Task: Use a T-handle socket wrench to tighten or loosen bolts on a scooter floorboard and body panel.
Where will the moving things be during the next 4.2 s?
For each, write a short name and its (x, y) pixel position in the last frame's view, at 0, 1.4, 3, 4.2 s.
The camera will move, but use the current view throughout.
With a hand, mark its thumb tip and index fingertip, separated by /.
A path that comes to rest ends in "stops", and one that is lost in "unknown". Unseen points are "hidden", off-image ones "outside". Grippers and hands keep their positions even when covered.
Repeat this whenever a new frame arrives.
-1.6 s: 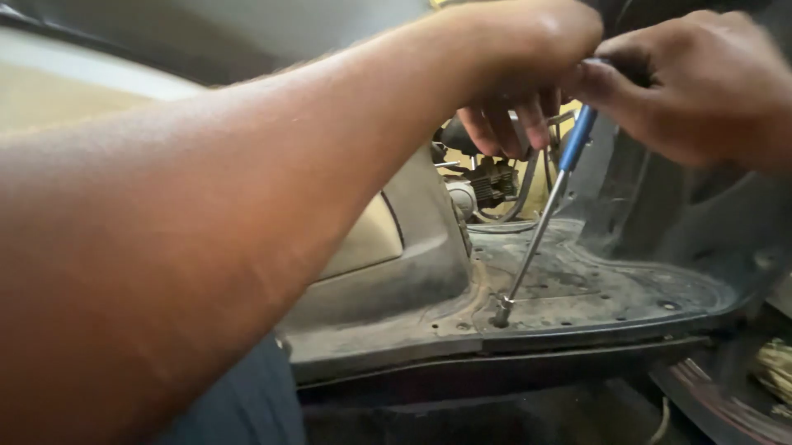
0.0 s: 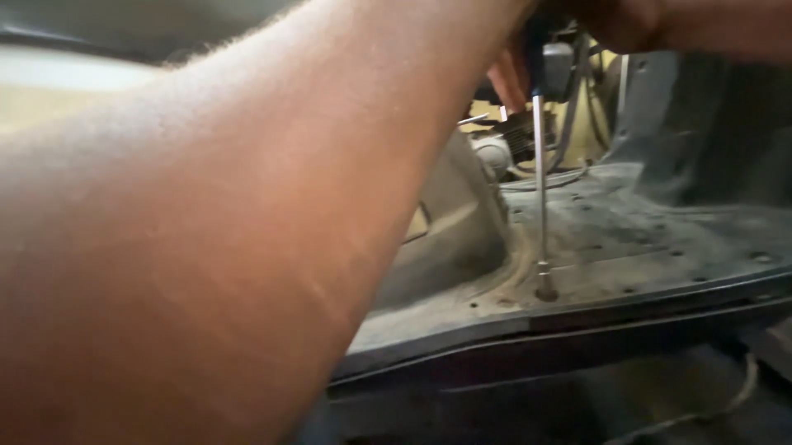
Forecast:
blue T-handle socket wrench: (538, 124) (576, 110) (551, 268) (561, 127)
right hand: (651, 90)/(622, 88) outside outside (561, 10)/(532, 13)

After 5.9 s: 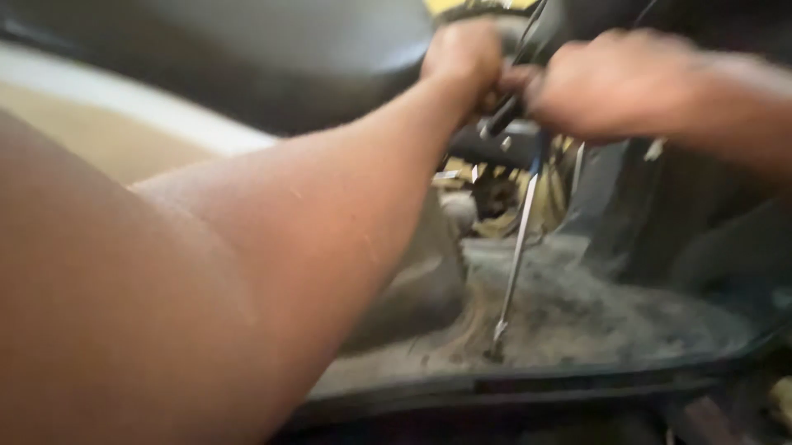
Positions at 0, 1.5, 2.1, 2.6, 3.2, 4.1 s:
blue T-handle socket wrench: (528, 198) (650, 175) (693, 187) (703, 184) (721, 203) (702, 196)
left hand: (501, 45)/(504, 66) (615, 279)/(623, 284) (696, 265)/(697, 273) (708, 277)/(688, 288) (759, 174)/(748, 179) (719, 183)/(707, 197)
right hand: (537, 81)/(576, 102) (651, 72)/(682, 78) (661, 100)/(684, 91) (721, 102)/(691, 64) (763, 95)/(776, 95) (708, 65)/(722, 94)

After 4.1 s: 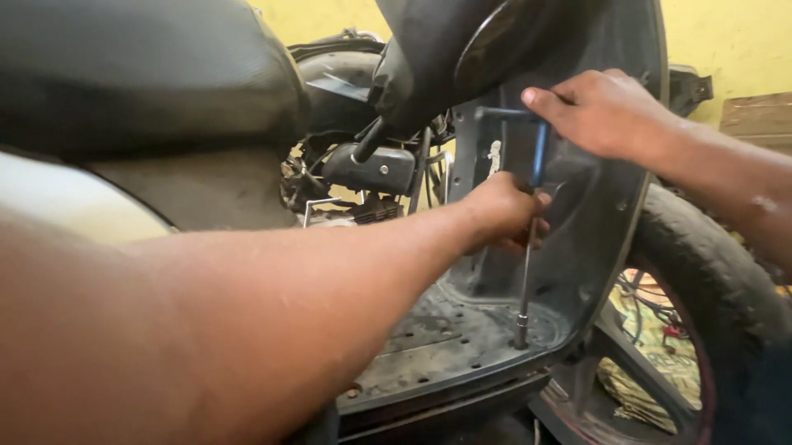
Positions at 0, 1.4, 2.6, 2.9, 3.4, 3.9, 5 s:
blue T-handle socket wrench: (535, 210) (533, 206) (536, 227) (541, 220) (539, 214) (542, 206) (544, 205)
left hand: (547, 198)/(541, 209) (428, 128)/(362, 120) (565, 173)/(520, 152) (595, 104)/(525, 74) (572, 73)/(559, 100) (566, 37)/(572, 79) (538, 70)/(576, 94)
right hand: (526, 96)/(543, 121) (540, 144)/(527, 161) (530, 129)/(516, 155) (533, 141)/(519, 144) (525, 143)/(520, 159) (520, 161)/(543, 173) (517, 179)/(530, 197)

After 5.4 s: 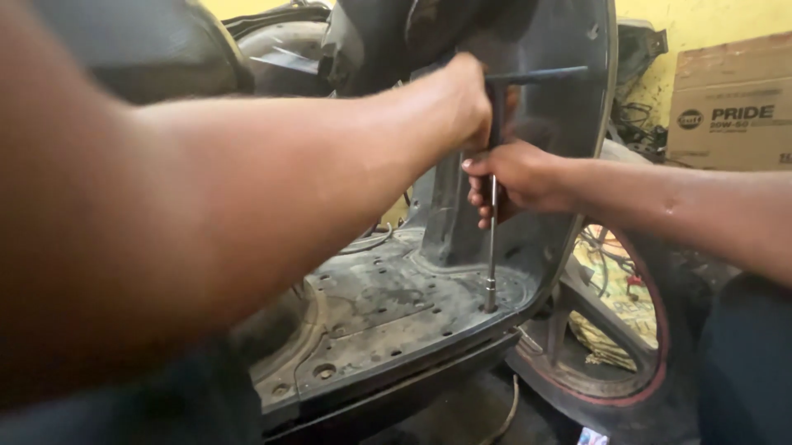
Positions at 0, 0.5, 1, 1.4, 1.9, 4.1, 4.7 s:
blue T-handle socket wrench: (494, 179) (490, 162) (489, 167) (481, 164) hidden (489, 157) (521, 161)
left hand: (490, 61)/(491, 56) (554, 23)/(537, 22) (536, 76)/(500, 74) (537, 69)/(539, 97) (546, 56)/(521, 75) (333, 252)/(296, 165) (518, 51)/(530, 74)
right hand: (466, 166)/(477, 182) (459, 188)/(472, 197) (461, 192)/(460, 203) (484, 43)/(447, 70) (515, 60)/(508, 66) (463, 68)/(515, 78) (525, 92)/(575, 118)

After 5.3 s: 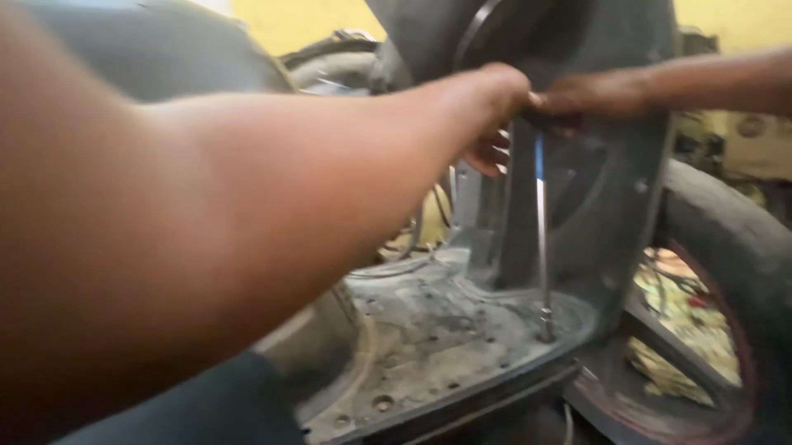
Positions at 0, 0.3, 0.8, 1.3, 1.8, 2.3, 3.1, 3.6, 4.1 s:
blue T-handle socket wrench: (541, 200) (555, 197) (561, 187) (551, 175) (532, 164) (515, 172) (368, 227) (357, 222) (351, 221)
left hand: (171, 281)/(338, 186) (243, 268)/(374, 181) (220, 299)/(323, 178) (212, 277)/(295, 161) (307, 151)/(399, 101) (448, 125)/(475, 125) (382, 279)/(392, 281) (377, 270)/(380, 278) (374, 266)/(378, 274)
right hand: (542, 108)/(564, 130) (540, 108)/(559, 133) (538, 97)/(561, 105) (519, 98)/(557, 100) (497, 115)/(548, 110) (493, 110)/(530, 102) (327, 150)/(358, 149) (314, 145)/(344, 154) (303, 148)/(314, 156)

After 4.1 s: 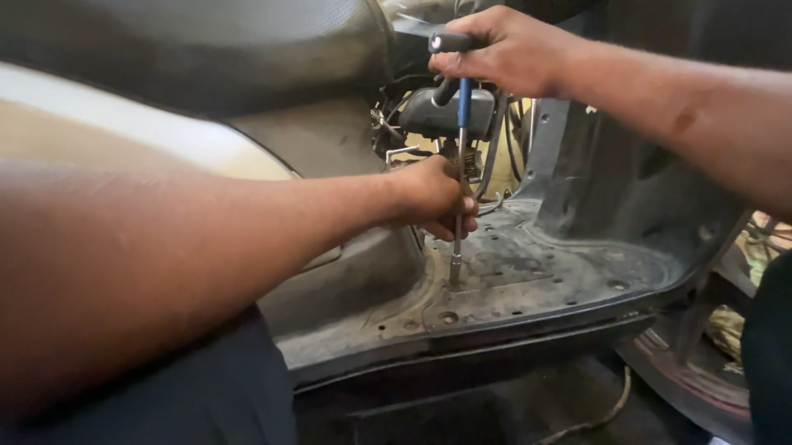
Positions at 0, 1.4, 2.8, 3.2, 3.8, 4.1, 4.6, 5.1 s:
blue T-handle socket wrench: (462, 148) (472, 152) (461, 165) (461, 162) (459, 154) stops
left hand: (471, 199)/(474, 209) (498, 191)/(474, 205) (479, 183)/(479, 179) (488, 170)/(475, 177) (478, 177)/(474, 185) (482, 172)/(478, 156) (476, 175)/(471, 145) (479, 182)/(465, 124)
right hand: (437, 64)/(441, 76) (498, 99)/(493, 101) (491, 178)/(529, 136) (467, 130)/(485, 131) (457, 104)/(446, 109) (456, 104)/(453, 112) (450, 115)/(449, 121) (457, 117)/(446, 121)

